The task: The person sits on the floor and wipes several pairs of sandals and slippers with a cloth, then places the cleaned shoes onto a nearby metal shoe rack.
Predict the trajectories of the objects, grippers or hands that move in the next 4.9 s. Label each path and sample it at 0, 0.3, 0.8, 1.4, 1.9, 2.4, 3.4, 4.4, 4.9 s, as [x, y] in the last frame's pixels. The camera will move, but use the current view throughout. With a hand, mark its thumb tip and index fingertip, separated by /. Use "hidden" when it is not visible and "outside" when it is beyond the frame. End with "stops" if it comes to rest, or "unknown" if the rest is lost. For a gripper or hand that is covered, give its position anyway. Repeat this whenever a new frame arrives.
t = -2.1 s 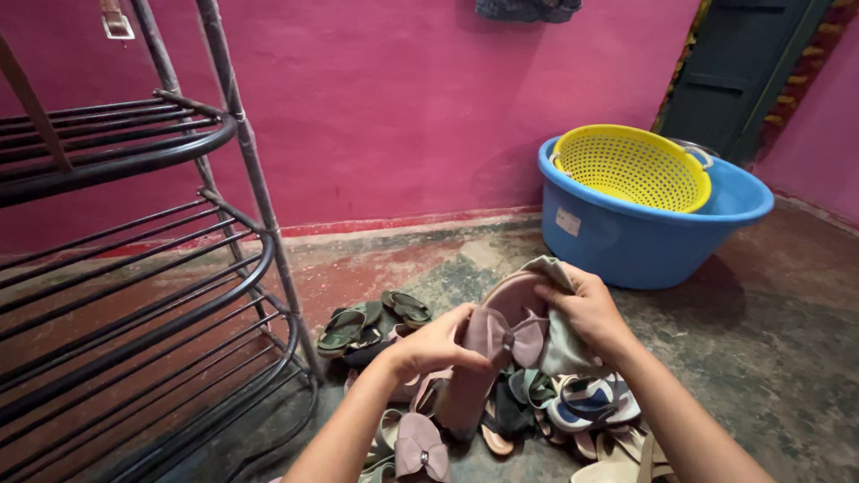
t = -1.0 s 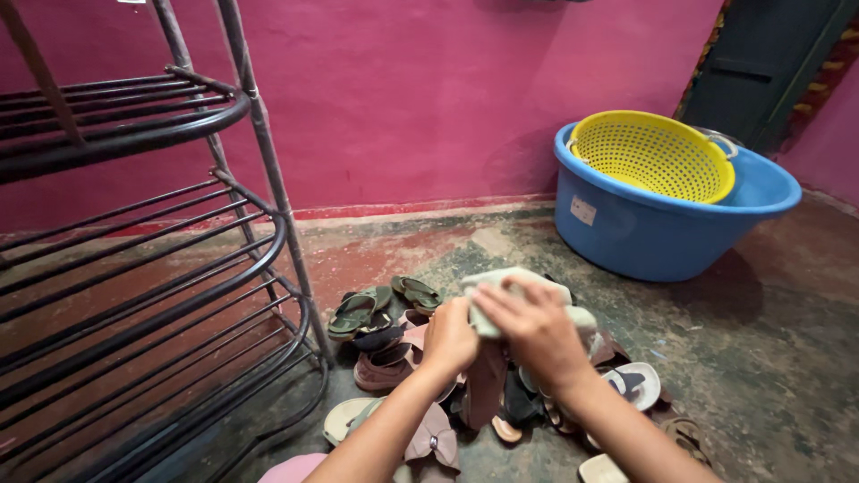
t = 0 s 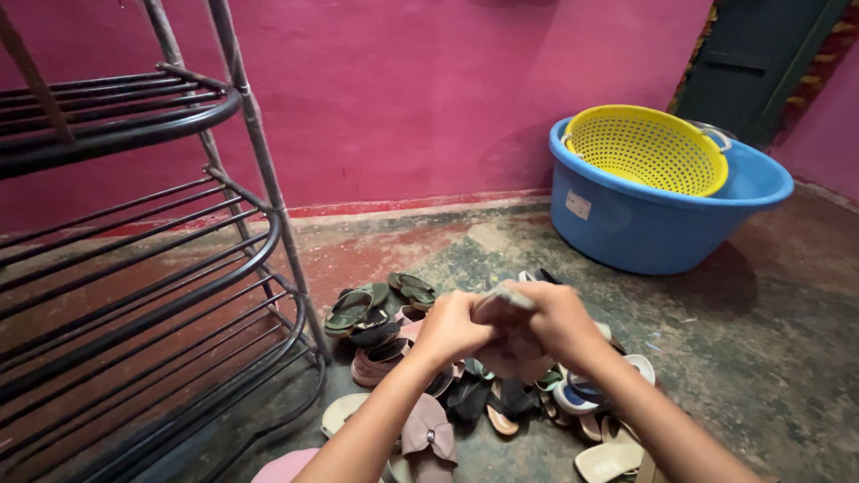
dusty pink slide sandal with bow: [510, 342] [502, 338] [496, 340] [503, 327] [496, 314] [491, 312] [501, 329] [500, 327] [506, 334]
pale green cloth: [513, 303] [508, 317] [507, 311] [529, 313] [514, 297] [523, 299] [550, 300] stops
left hand: [491, 329]/[487, 320] [471, 325]/[485, 313] [477, 319]/[483, 309] [466, 325]/[486, 297] [461, 315]/[480, 285] [458, 314]/[477, 285] [497, 334]/[485, 323] [495, 330]/[481, 286] [500, 334]/[485, 293]
right hand: [525, 323]/[499, 309] [499, 341]/[486, 307] [505, 336]/[484, 298] [531, 339]/[509, 290] [538, 319]/[504, 279] [549, 322]/[511, 280] [571, 310]/[541, 282] stops

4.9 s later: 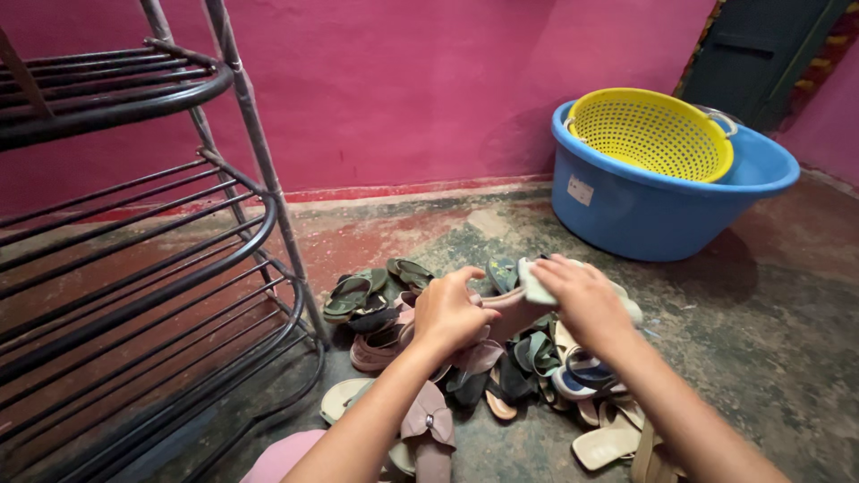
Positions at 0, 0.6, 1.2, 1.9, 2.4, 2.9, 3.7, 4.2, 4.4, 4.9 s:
dusty pink slide sandal with bow: [503, 317] [496, 342] [482, 343] [487, 342] [490, 345] [504, 358] [512, 368] [499, 352] [499, 361] [516, 337]
pale green cloth: [550, 286] [551, 305] [553, 319] [558, 323] [558, 329] [564, 337] [562, 338] [544, 336] [526, 305] [559, 346]
left hand: [497, 317]/[482, 276] [517, 320]/[511, 296] [512, 309]/[498, 290] [513, 307]/[497, 290] [512, 299]/[502, 295] [511, 289]/[511, 304] [513, 308]/[502, 316] [502, 304]/[494, 297] [491, 297]/[494, 284] [503, 289]/[501, 290]
right hand: [563, 296]/[534, 263] [549, 300]/[525, 271] [562, 302]/[529, 255] [550, 272]/[538, 268] [538, 281]/[528, 267] [532, 292]/[518, 281] [528, 303]/[511, 279] [544, 312]/[505, 269] [522, 315]/[488, 283] [522, 317]/[513, 292]

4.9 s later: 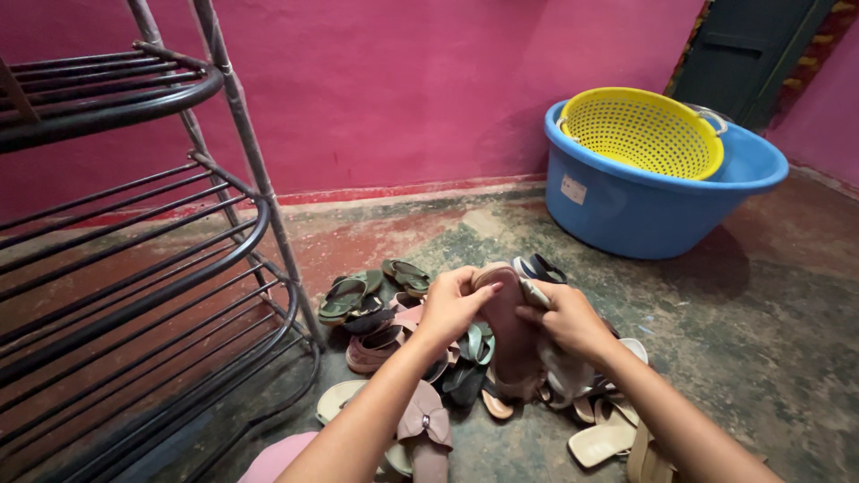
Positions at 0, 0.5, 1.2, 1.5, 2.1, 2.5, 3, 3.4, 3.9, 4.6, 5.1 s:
dusty pink slide sandal with bow: [513, 333] [517, 329] [514, 311] [504, 318] [522, 323] [519, 320] [483, 362] [484, 344] [485, 335] stops
pale green cloth: [556, 341] [550, 275] [543, 291] [521, 305] [538, 290] [566, 328] [521, 313] [514, 295] [538, 283] [544, 271] [534, 290]
left hand: [499, 285]/[498, 286] [502, 315]/[496, 309] [504, 303]/[476, 228] [486, 305]/[474, 232] [511, 303]/[508, 270] [508, 301]/[509, 274] [511, 351]/[512, 338] [504, 332]/[495, 316] [505, 322]/[494, 318] [525, 312]/[499, 315] [496, 296]/[490, 297]
right hand: [519, 313]/[510, 288] [571, 285]/[544, 258] [542, 297]/[522, 277] [519, 321]/[497, 286] [551, 307]/[525, 272] [558, 316]/[554, 286] [520, 313]/[505, 279] [533, 320]/[506, 285] [543, 300]/[512, 269] [574, 289]/[538, 256] [520, 323]/[509, 279]

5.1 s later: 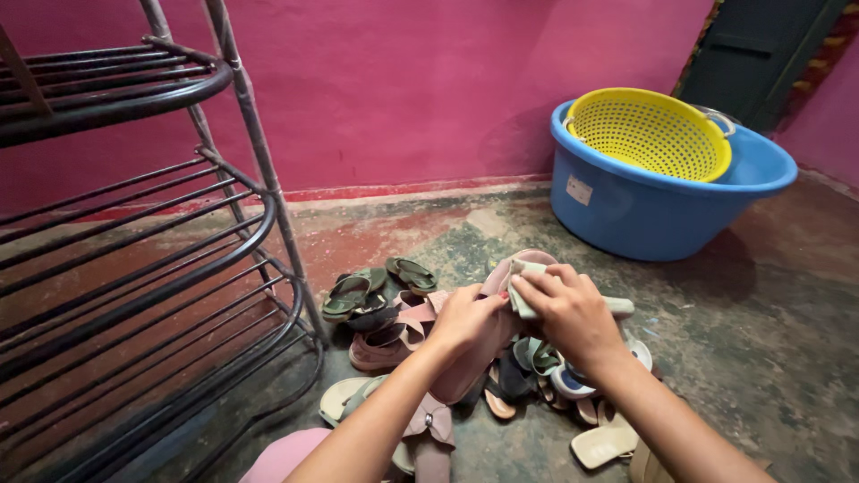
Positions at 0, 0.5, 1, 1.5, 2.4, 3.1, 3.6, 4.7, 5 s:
pale green cloth: [540, 293] [530, 302] [534, 291] [531, 288] [535, 291] [542, 283] [536, 291] [562, 326] [546, 337]
left hand: [501, 298]/[495, 299] [496, 282]/[492, 291] [491, 276]/[489, 287] [507, 281]/[500, 295] [500, 280]/[491, 303] [508, 293]/[502, 301] [512, 298]/[508, 291] [484, 288]/[481, 296] [503, 292]/[504, 291]
right hand: [525, 326]/[515, 281] [528, 312]/[507, 286] [531, 310]/[508, 292] [555, 314]/[522, 280] [551, 314]/[521, 283] [564, 303]/[535, 267] [555, 312]/[522, 271] [582, 300]/[543, 263] [568, 305]/[541, 263]

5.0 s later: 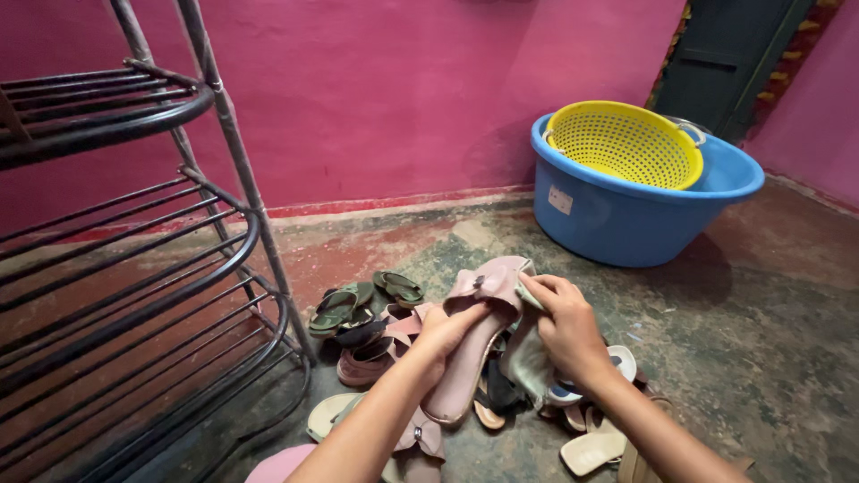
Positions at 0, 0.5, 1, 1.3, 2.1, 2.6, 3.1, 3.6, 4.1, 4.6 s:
dusty pink slide sandal with bow: [470, 338] [466, 330] [456, 310] [452, 301] [451, 304] [464, 306] [472, 305] [461, 302] [464, 308] [450, 304]
pale green cloth: [530, 346] [541, 331] [548, 327] [530, 330] [483, 340] [491, 330] [493, 325] [480, 340] [488, 337] [470, 349]
left hand: [487, 304]/[489, 302] [475, 292]/[473, 300] [455, 272]/[470, 280] [417, 250]/[471, 267] [406, 267]/[463, 274] [416, 263]/[483, 260] [428, 262]/[492, 264] [415, 261]/[477, 259] [420, 267]/[480, 259] [405, 263]/[464, 258]
right hand: [550, 314]/[523, 274] [559, 293]/[539, 263] [546, 296]/[539, 285] [533, 300]/[526, 289] [467, 354]/[469, 298] [488, 302]/[484, 287] [492, 291]/[487, 278] [475, 305]/[465, 292] [478, 303]/[466, 286] [466, 312]/[447, 293]

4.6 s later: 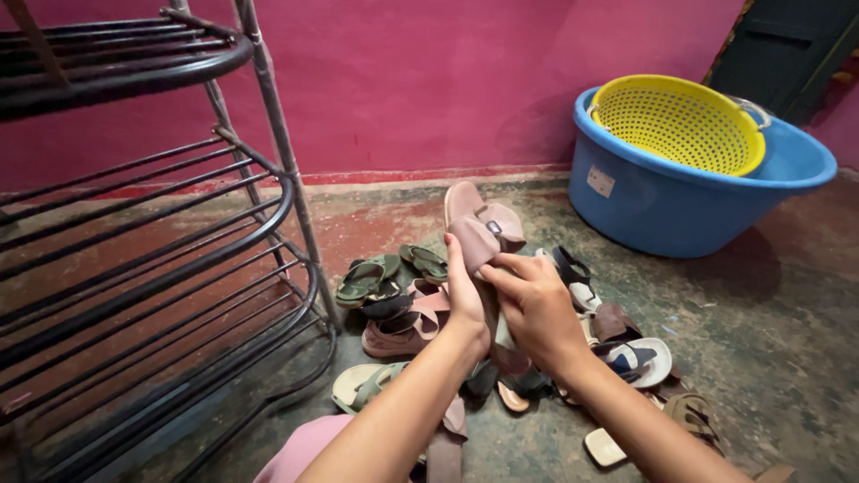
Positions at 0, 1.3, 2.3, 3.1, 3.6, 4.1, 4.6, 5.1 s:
dusty pink slide sandal with bow: [487, 282] [487, 259] [457, 232] [493, 294] [477, 289] [466, 289] [469, 288] [519, 347]
pale green cloth: [507, 330] [531, 264] [494, 269] [581, 354] [538, 346] [533, 369] [536, 363] [578, 276]
left hand: [442, 236]/[505, 234] [432, 210]/[491, 200] [415, 170]/[481, 179] [452, 241]/[508, 247] [433, 242]/[483, 244] [422, 244]/[471, 247] [425, 243]/[473, 241] [529, 273]/[548, 317]
right hand: [505, 290]/[487, 270] [546, 272]/[520, 245] [515, 285]/[480, 264] [564, 343]/[539, 315] [548, 353]/[512, 337] [548, 373]/[504, 363] [554, 364]/[510, 352] [608, 305]/[571, 287]

